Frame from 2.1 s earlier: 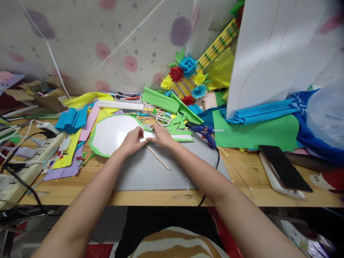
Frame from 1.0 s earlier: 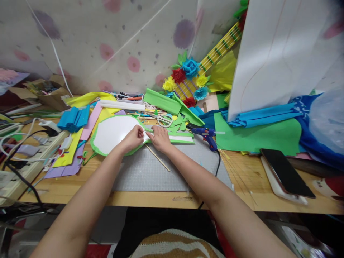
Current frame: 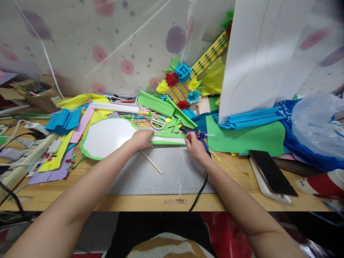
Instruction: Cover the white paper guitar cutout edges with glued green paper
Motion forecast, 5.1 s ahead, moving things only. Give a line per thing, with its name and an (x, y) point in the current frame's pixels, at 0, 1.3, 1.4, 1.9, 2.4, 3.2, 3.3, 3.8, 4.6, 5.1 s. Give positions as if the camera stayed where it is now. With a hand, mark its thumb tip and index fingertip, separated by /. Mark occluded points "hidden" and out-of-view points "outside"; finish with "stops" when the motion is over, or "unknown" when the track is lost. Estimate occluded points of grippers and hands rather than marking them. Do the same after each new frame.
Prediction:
white guitar cutout with green edging: (114, 137) (104, 143) stops
blue hot glue gun: (198, 135) (159, 131) (155, 130) (147, 131) (148, 131) (148, 131) (150, 131) (164, 131) (180, 129) (190, 128)
left hand: (152, 148)/(154, 135) (137, 133)/(140, 131) (136, 132)/(140, 128) (130, 126)/(133, 123) (132, 126)/(133, 124) (133, 125)/(137, 129) stops
right hand: (186, 140)/(185, 138) (154, 137)/(159, 137) (151, 136)/(156, 136) (143, 137)/(149, 135) (145, 138)/(149, 134) (144, 137)/(150, 134) (147, 137)/(152, 135) (161, 137)/(166, 137) (177, 135)/(181, 134) (186, 133)/(192, 133)

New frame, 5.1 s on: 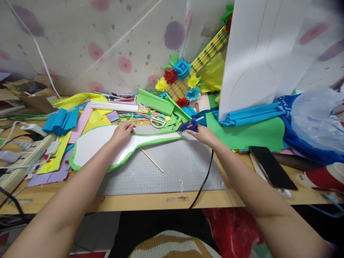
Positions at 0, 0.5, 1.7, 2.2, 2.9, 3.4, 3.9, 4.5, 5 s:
blue hot glue gun: (190, 126) (195, 126) (200, 135) stops
left hand: (134, 125)/(136, 128) (133, 125)/(135, 128) (148, 144)/(151, 135) (149, 145)/(152, 138) (139, 135)/(139, 137) (141, 136)/(141, 137) (148, 147)/(145, 136) (144, 146)/(145, 138) (141, 146)/(140, 135)
right hand: (187, 130)/(192, 131) (192, 130)/(196, 129) (161, 144)/(163, 130) (162, 146)/(162, 135) (151, 139)/(145, 134) (148, 143)/(145, 138) (146, 147)/(145, 136) stops

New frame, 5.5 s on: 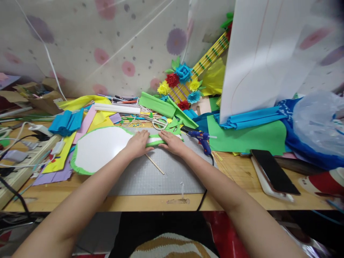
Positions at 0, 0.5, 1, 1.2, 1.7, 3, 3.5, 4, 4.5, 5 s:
white guitar cutout with green edging: (106, 147) (106, 114) (133, 95) (135, 105) (133, 108) stops
left hand: (151, 147)/(149, 136) (136, 132)/(147, 126) (148, 124)/(157, 124) (142, 128)/(154, 121) (146, 143)/(141, 137) (154, 146)/(154, 146) (155, 147)/(154, 148) (159, 148)/(156, 145) (155, 149)/(158, 143) (157, 149)/(150, 143)
right hand: (158, 146)/(157, 134) (162, 148)/(159, 130) (158, 141)/(158, 136) (156, 140)/(157, 136) (162, 141)/(157, 135) (161, 144)/(161, 141) (159, 147)/(157, 140) (158, 144)/(155, 142) (162, 142)/(157, 139) (162, 144)/(162, 136)

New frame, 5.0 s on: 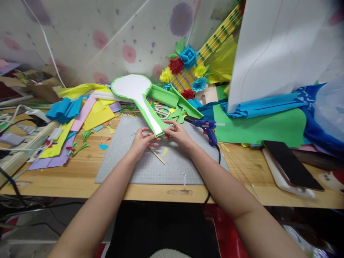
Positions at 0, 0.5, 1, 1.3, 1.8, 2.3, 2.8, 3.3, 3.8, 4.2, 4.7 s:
left hand: (157, 136)/(150, 130) (157, 140)/(153, 133) (157, 140)/(152, 132) (157, 140)/(152, 133) (158, 140)/(152, 133) (159, 139)/(150, 132) (156, 133)/(147, 122) (158, 134)/(155, 126) (157, 135)/(157, 128) (162, 136)/(153, 124) (159, 139)/(156, 128)
right hand: (163, 130)/(163, 123) (162, 135)/(164, 127) (162, 135)/(164, 127) (162, 136)/(164, 127) (162, 136)/(163, 126) (164, 135)/(165, 126) (163, 137)/(163, 130) (166, 137)/(166, 133) (163, 139)/(165, 134) (160, 142)/(162, 135) (163, 141)/(163, 134)

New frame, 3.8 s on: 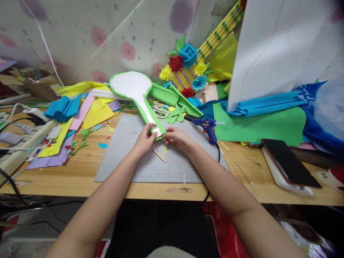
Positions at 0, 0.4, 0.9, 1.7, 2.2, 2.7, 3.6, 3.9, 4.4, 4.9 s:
white guitar cutout with green edging: (134, 89) (133, 90) (134, 89) (133, 90) (134, 89) (133, 89) (130, 88) (129, 89) (102, 97) (86, 90)
white-handled scissors: (159, 109) (159, 109) (159, 109) (159, 109) (159, 109) (159, 109) (159, 109) (156, 108) (172, 101) (176, 106)
left hand: (157, 133)/(156, 127) (161, 135)/(153, 123) (159, 137)/(156, 127) (160, 134)/(157, 131) (158, 137)/(157, 126) (162, 136)/(163, 129) (142, 132)/(153, 120) (146, 126)/(159, 120) (146, 123)/(156, 110) (149, 105)/(152, 89)
right hand: (163, 137)/(164, 133) (160, 141)/(161, 134) (163, 140)/(162, 133) (161, 137)/(159, 132) (162, 132)/(164, 130) (168, 134)/(164, 128) (164, 115)/(162, 113) (159, 112)/(160, 111) (166, 108)/(171, 107) unknown

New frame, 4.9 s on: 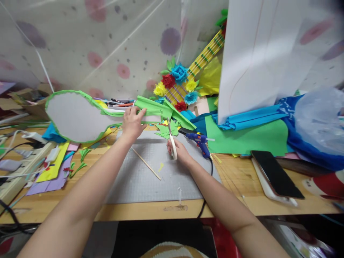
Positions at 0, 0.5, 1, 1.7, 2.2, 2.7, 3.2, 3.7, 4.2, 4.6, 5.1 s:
white guitar cutout with green edging: (84, 117) (83, 132) (85, 145) (83, 151) (83, 142) (70, 113) (69, 113) (72, 112) (72, 113) stops
white-handled scissors: (169, 128) (173, 137) (172, 139) (170, 139) (173, 139) (168, 145) (166, 147) stops
left hand: (145, 123)/(147, 109) (152, 127)/(152, 115) (153, 135)/(152, 125) (151, 138)/(149, 127) (145, 143)/(146, 130) (127, 140)/(135, 127) (125, 141)/(134, 129) (125, 141)/(134, 130) (126, 141)/(136, 131) stops

